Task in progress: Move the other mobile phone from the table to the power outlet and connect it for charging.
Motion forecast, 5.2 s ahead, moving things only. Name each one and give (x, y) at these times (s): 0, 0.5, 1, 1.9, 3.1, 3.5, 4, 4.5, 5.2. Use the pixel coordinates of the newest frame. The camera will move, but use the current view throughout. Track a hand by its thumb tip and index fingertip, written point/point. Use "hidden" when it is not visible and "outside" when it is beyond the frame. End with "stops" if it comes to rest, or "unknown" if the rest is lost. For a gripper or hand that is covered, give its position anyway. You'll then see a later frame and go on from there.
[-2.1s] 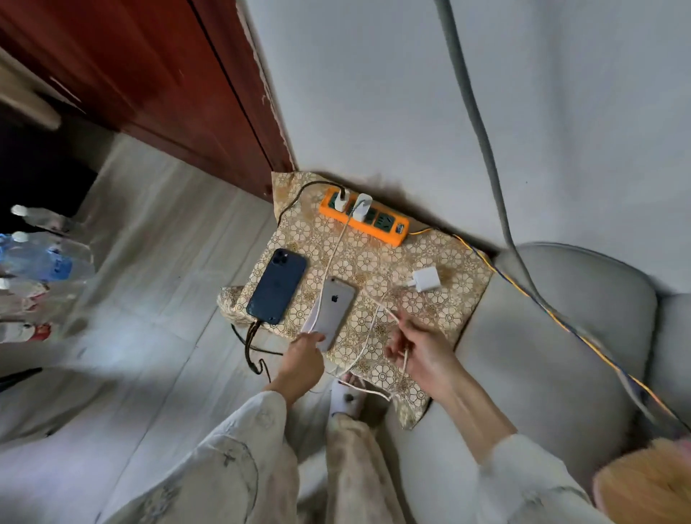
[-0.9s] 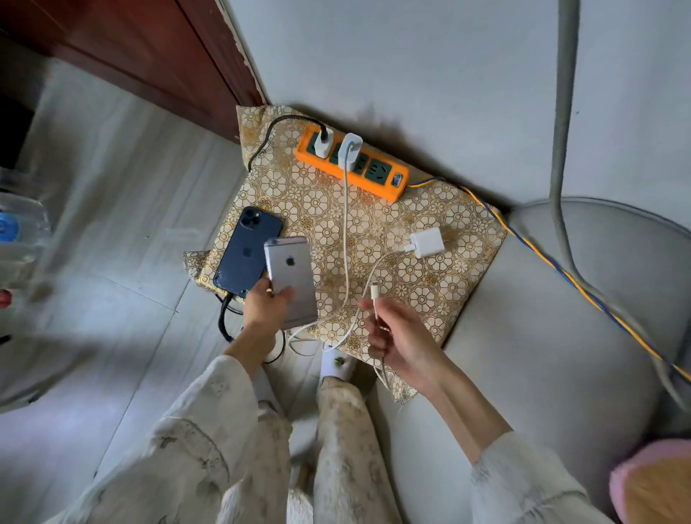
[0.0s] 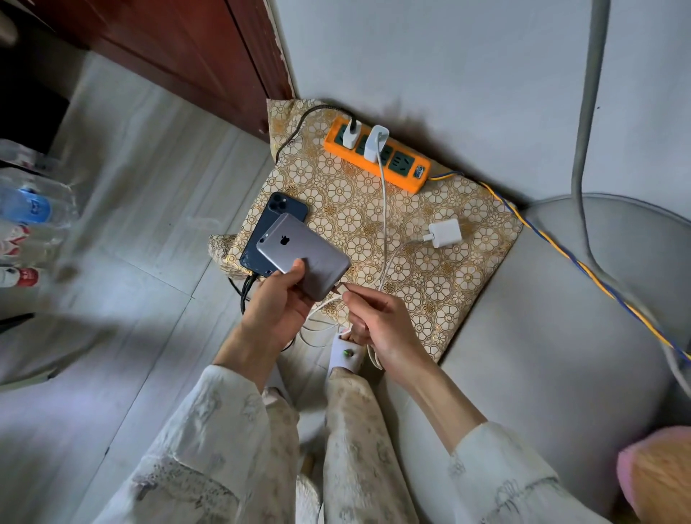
silver iPhone: (303, 256) (301, 251) (314, 265) (310, 246) (313, 250) (301, 257) (301, 257) hidden hidden
white charging cable: (329, 303) (369, 293) (369, 309) (331, 303) (334, 309) (334, 309) (334, 309) hidden hidden
left hand: (305, 260)/(310, 252) (301, 262)/(306, 255) (310, 275)/(313, 264) (302, 321)/(300, 314) (250, 298)/(262, 256) (192, 316)/(200, 285) outside unknown
right hand: (338, 295)/(330, 299) (330, 306)/(326, 323) (325, 332)/(320, 343) (322, 247)/(321, 245) (317, 255)/(327, 252) (256, 297)/(267, 290) outside unknown

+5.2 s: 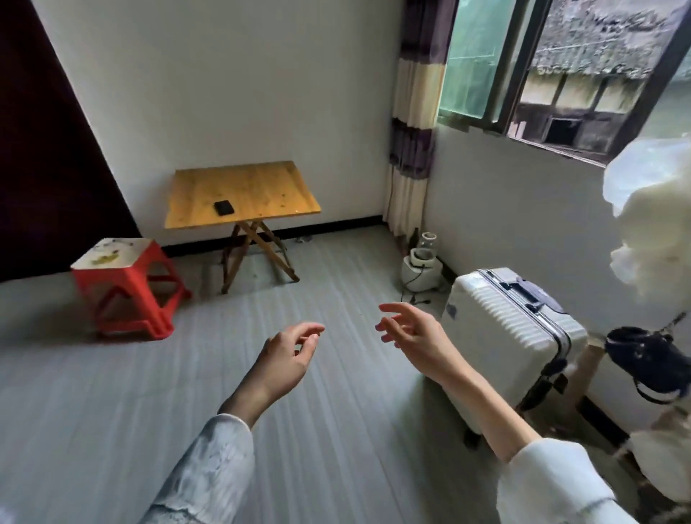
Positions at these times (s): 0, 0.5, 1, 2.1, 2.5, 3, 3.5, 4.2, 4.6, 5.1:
black phone with spider case: (223, 207) (223, 207) (223, 207) (222, 207) (222, 214) (224, 220) (223, 216) (303, 192) (380, 233) (492, 351)
left hand: (315, 332)/(327, 325) (233, 223)/(241, 220) (199, 194)/(204, 193) (202, 218)/(199, 212) (203, 220)/(199, 213) (204, 220)/(199, 212) (199, 220)/(199, 216) (282, 186)/(286, 189) (369, 203)/(373, 208) (504, 276)/(508, 288)
right hand: (383, 320)/(376, 310) (289, 202)/(286, 201) (241, 176)/(240, 175) (217, 208)/(218, 202) (216, 215)/(218, 212) (215, 216)/(231, 212) (221, 208)/(225, 211) (302, 183)/(305, 184) (378, 219)/(382, 222) (490, 331)/(496, 332)

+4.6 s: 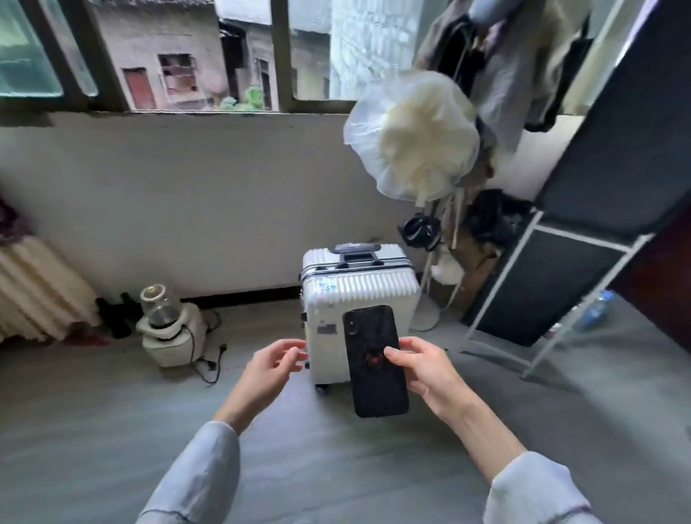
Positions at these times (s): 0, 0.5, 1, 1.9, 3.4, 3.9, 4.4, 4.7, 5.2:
black phone with spider case: (375, 361) (639, 308) outside outside outside outside outside outside outside
left hand: (296, 349)/(309, 346) (533, 264)/(539, 270) outside outside outside outside outside outside outside
right hand: (383, 351)/(382, 347) (641, 316)/(644, 312) outside outside outside outside outside outside outside

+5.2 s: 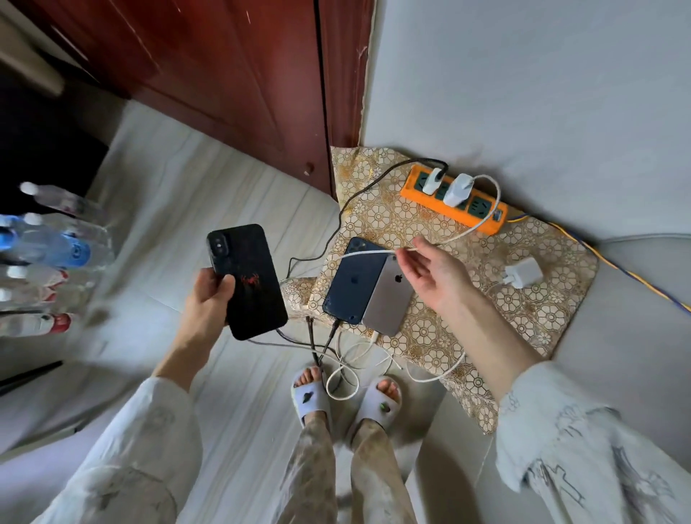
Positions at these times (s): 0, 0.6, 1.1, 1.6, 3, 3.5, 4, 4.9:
black phone with spider case: (247, 281) (251, 256) (330, 292) (363, 291) (419, 310) stops
white charging cable: (351, 255) (319, 228) (304, 242) stops
white charger adapter: (524, 273) (524, 273) (524, 273) (522, 266) (494, 208) (482, 202) (473, 203) (484, 203)
white charging cable: (436, 378) (436, 378) (436, 378) (436, 378) (436, 378) (436, 378) (436, 378) (463, 338)
left hand: (229, 274)/(233, 271) (235, 255)/(232, 252) (316, 289)/(319, 286) (352, 286)/(353, 284) (386, 311)/(376, 254) stops
right hand: (412, 239)/(406, 241) (367, 234)/(364, 231) (415, 270)/(408, 261) (498, 263)/(542, 260) (499, 208)/(497, 195) (486, 211)/(493, 193) (474, 204)/(483, 188) (438, 335)/(435, 338)

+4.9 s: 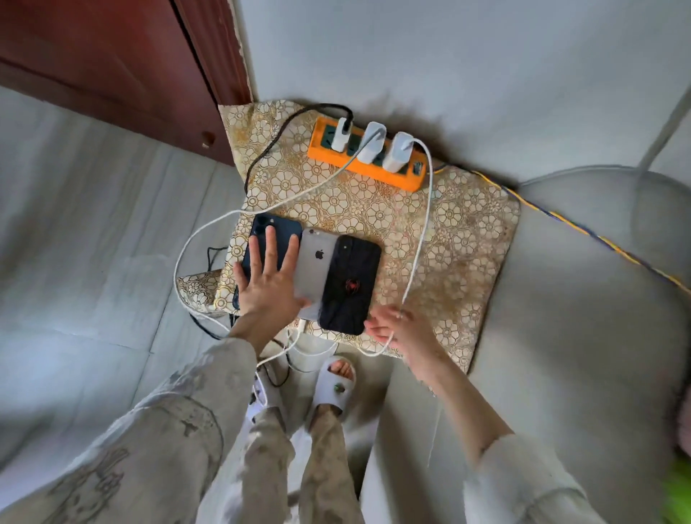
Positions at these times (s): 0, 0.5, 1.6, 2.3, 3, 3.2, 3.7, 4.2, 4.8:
white charging cable: (401, 309) (394, 354) hidden hidden hidden hidden hidden hidden hidden
left hand: (310, 295)/(292, 231) (347, 405)/(355, 369) unknown
right hand: (371, 313)/(370, 316) (401, 331)/(389, 333) unknown

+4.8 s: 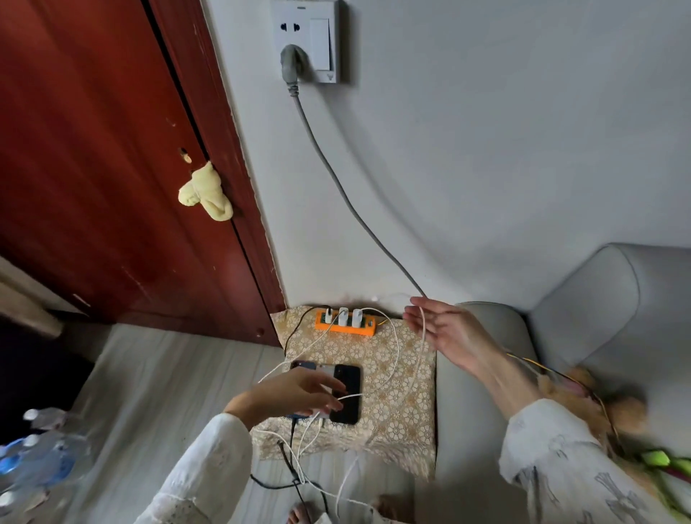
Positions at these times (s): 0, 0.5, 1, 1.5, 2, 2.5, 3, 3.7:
white charging cable: (384, 382) (362, 387) (366, 408) (403, 396) (408, 394) (402, 391) (399, 390) (400, 396)
left hand: (334, 398)/(347, 388) (320, 411)/(325, 410) (334, 431)/(335, 431) (333, 410)/(330, 400) (344, 396)/(340, 397) (334, 391)/(336, 393) (335, 387)/(340, 387) (338, 398)/(339, 397)
right hand: (424, 322)/(408, 307) (384, 382)/(377, 380) (381, 405)/(377, 402) (377, 402)/(370, 401) (374, 405)/(366, 403) (365, 397)/(360, 400) (363, 392)/(368, 407) (361, 418)/(360, 422)

